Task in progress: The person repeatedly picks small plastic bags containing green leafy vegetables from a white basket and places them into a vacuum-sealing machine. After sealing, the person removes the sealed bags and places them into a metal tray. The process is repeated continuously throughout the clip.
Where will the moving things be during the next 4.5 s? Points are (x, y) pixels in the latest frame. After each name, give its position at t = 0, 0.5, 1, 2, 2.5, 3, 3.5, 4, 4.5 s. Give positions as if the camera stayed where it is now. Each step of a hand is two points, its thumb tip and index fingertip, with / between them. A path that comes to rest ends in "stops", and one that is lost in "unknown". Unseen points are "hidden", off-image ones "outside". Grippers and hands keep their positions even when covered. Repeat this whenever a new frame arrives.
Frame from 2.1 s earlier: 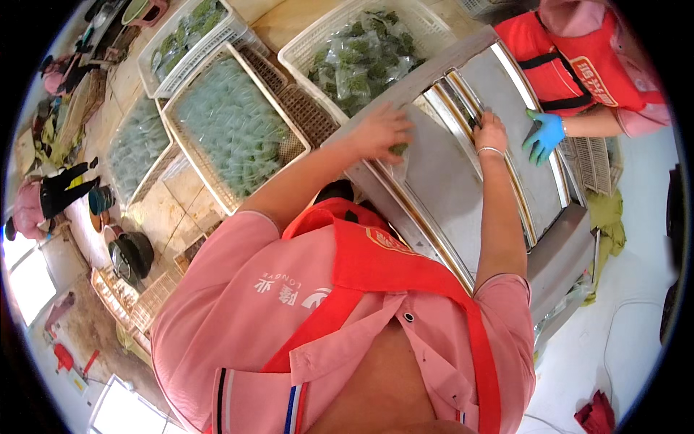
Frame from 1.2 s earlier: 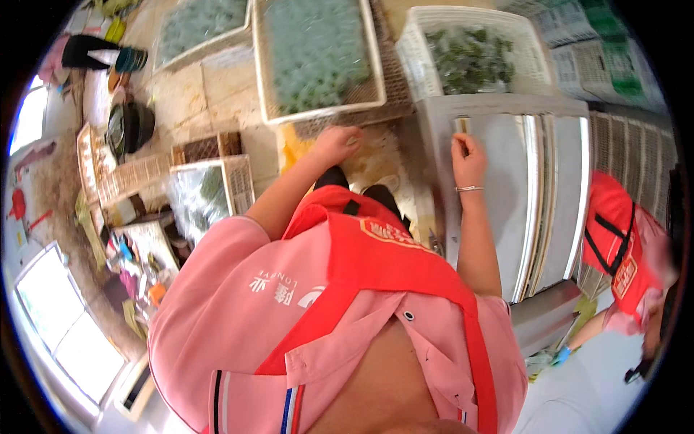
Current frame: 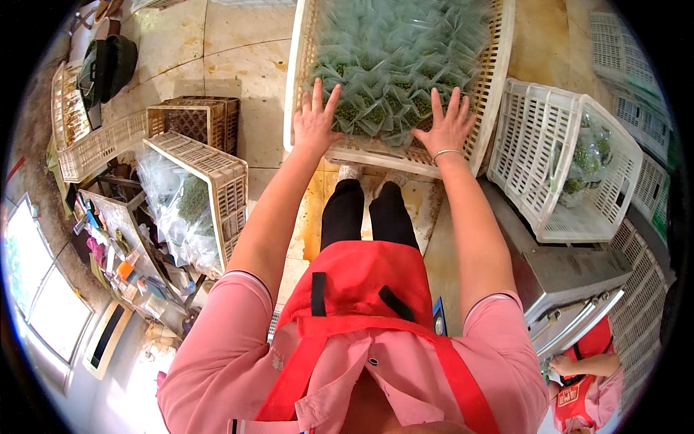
bunch of clear bags of greens: (382, 111) (380, 107) (389, 105) (511, 363) (525, 365) (537, 352) (538, 359) (533, 355) (533, 355)
left hand: (338, 136)/(338, 85) (363, 112)/(364, 69) (374, 108)/(366, 94) (505, 389)/(531, 386) (528, 378)/(544, 373) (544, 362)/(568, 361) (550, 367)/(567, 370) (485, 386)/(484, 376) (484, 379)/(476, 376)
right hand: (418, 129)/(435, 87) (400, 107)/(413, 72) (409, 107)/(404, 99) (519, 378)/(532, 379) (521, 378)/(530, 379) (530, 368)/(546, 371) (524, 384)/(534, 386) (479, 371)/(471, 367) (478, 378)/(472, 380)

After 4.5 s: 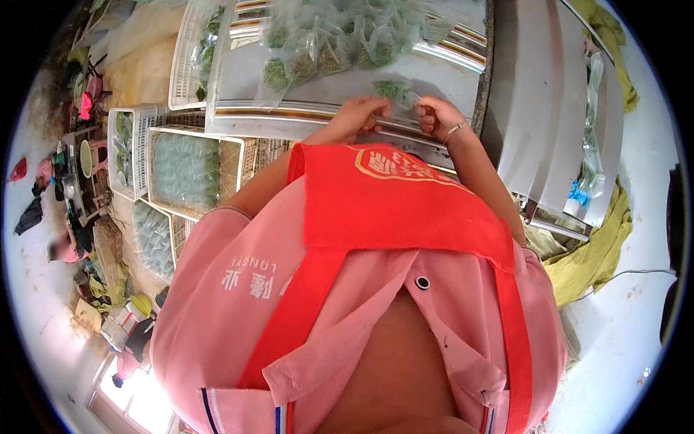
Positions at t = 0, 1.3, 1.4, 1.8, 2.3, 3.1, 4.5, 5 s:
small clear bag of greens: (395, 93) (440, 104) (441, 105) (438, 105) (449, 117) stops
small clear bag of greens: (275, 77) (275, 77) (275, 77) (275, 77) (275, 77) (277, 73) (403, 93) (394, 91)
left hand: (382, 99)/(382, 111) (412, 115)/(406, 110) (411, 115)/(407, 109) (413, 116)/(403, 107) (403, 122)/(391, 115) (269, 87)/(262, 88) (377, 103)/(373, 105) (367, 100)/(359, 94)
right hand: (418, 96)/(422, 106) (459, 146)/(453, 135) (460, 148)/(454, 141) (443, 143)/(441, 132) (452, 142)/(451, 136) (366, 128)/(365, 124) (422, 114)/(426, 118) (411, 110)/(412, 110)

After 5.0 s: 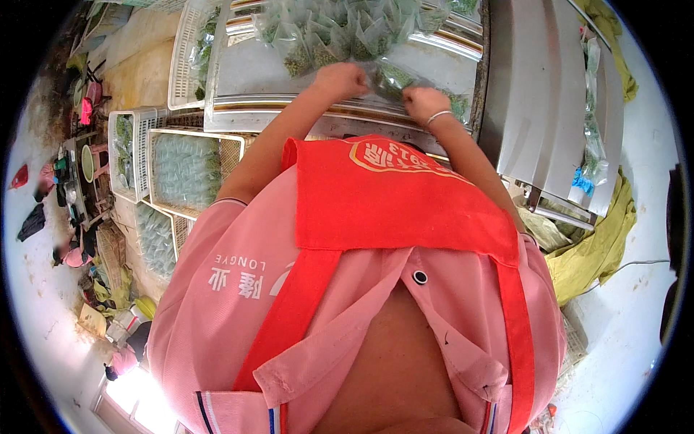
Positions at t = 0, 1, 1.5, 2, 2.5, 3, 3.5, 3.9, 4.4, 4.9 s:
small clear bag of greens: hidden hidden (356, 44) (363, 90) (355, 67) (350, 81) (355, 77) stops
small clear bag of greens: hidden hidden hidden (292, 54) (292, 54) (292, 54) (291, 55) (283, 82) (287, 72) (297, 72)
left hand: (365, 92)/(357, 86) (371, 101)/(368, 96) (338, 59)/(330, 55) (346, 84)/(349, 94) (332, 82)/(328, 77) (327, 95)/(325, 91) (281, 57)/(279, 55) (256, 88)/(263, 88) (266, 88)/(267, 93) (278, 87)/(272, 87)
right hand: (410, 100)/(411, 101) (417, 101)/(422, 96) (371, 42)/(381, 43) (383, 82)/(379, 89) (381, 77)/(382, 75) (377, 88)/(381, 89) (355, 111)/(358, 107) (307, 71)/(307, 87) (310, 88)/(317, 89) (321, 87)/(325, 86)

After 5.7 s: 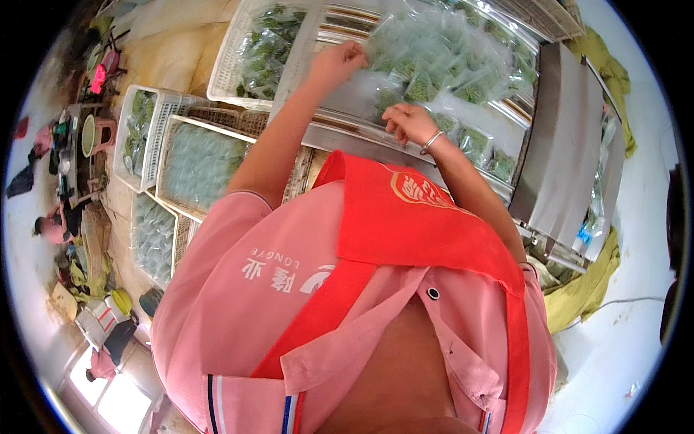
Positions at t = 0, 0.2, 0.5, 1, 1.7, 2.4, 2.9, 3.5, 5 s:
small clear bag of greens: (378, 53) (355, 90) (351, 94) (360, 92) (357, 95) stops
small clear bag of greens: hidden hidden hidden hidden hidden hidden (259, 70) (261, 50) (432, 41)
left hand: (360, 59)/(361, 56) (334, 90)/(337, 92) (335, 93)/(335, 98) (336, 104)/(330, 100) (334, 106)/(328, 102) (290, 81)/(281, 83) (250, 79)/(240, 63) (257, 64)/(255, 61) (370, 22)/(380, 23)
right hand: (387, 112)/(384, 118) (382, 89)/(373, 100) (368, 98)/(371, 101) (377, 118)/(382, 115) (377, 134)/(373, 128) (365, 135)/(367, 130) (377, 147)/(376, 142) (372, 146)/(374, 140) (449, 60)/(441, 52)

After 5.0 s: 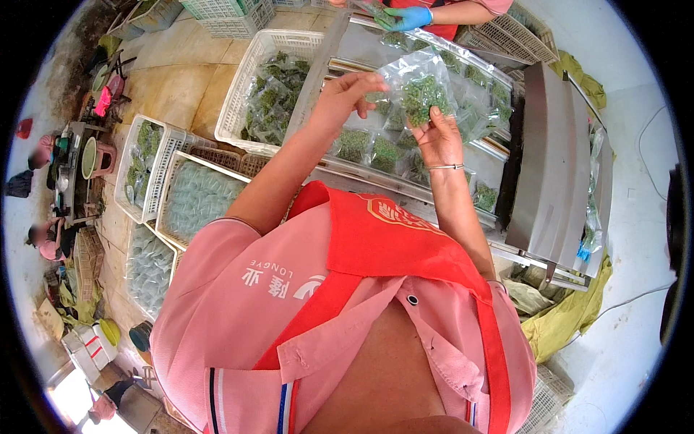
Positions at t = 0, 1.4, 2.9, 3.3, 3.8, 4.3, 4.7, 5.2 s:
small clear bag of greens: (421, 93) (332, 78) hidden hidden hidden hidden hidden hidden
small clear bag of greens: (377, 102) (377, 102) (343, 122) (339, 122) (333, 134) (329, 136) stops
left hand: (371, 79)/(379, 79) (323, 84)/(315, 76) (329, 114)/(331, 122) (320, 135)/(317, 136) (317, 149)/(310, 146) (313, 150)/(305, 147) (323, 127)/(319, 114) (391, 154)/(392, 149)
right hand: (435, 108)/(428, 102) (400, 124)/(394, 117) (360, 124)/(359, 135) (356, 142)/(360, 147) (353, 169)/(355, 160) (353, 170)/(354, 165) (360, 182)/(360, 177) (477, 156)/(479, 150)

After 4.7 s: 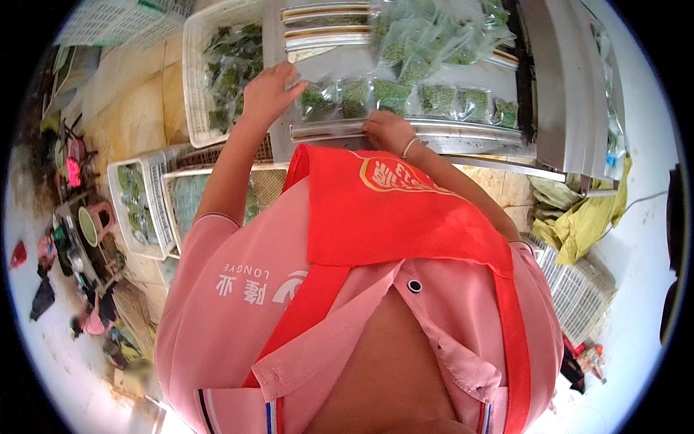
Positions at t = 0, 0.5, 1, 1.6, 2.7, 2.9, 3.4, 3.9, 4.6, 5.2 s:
small clear bag of greens: hidden (460, 50) (474, 40) (498, 75) (495, 84) (496, 84) (501, 83) (502, 81) hidden hidden
small clear bag of greens: hidden hidden hidden hidden hidden hidden hidden (468, 39) (485, 44) (514, 68)
small clear bag of greens: hidden hidden hidden hidden hidden hidden hidden (460, 62) (460, 56) (469, 98)
left hand: (306, 92)/(295, 79) (400, 101)/(398, 93) (483, 84)/(475, 72) (493, 66)/(488, 63) (487, 95)/(487, 70) (489, 94)/(488, 70) (490, 88)/(495, 72) (481, 103)/(485, 96) (460, 63)/(453, 46) (478, 60)/(477, 56)
right hand: (370, 135)/(369, 130) (488, 72)/(488, 65) (495, 44)/(499, 44) (512, 86)/(512, 83) (498, 56)/(498, 53) (494, 54)/(494, 50) (499, 55)/(496, 47) (500, 49)/(497, 39) (489, 46)/(487, 45) (518, 73)/(515, 72)

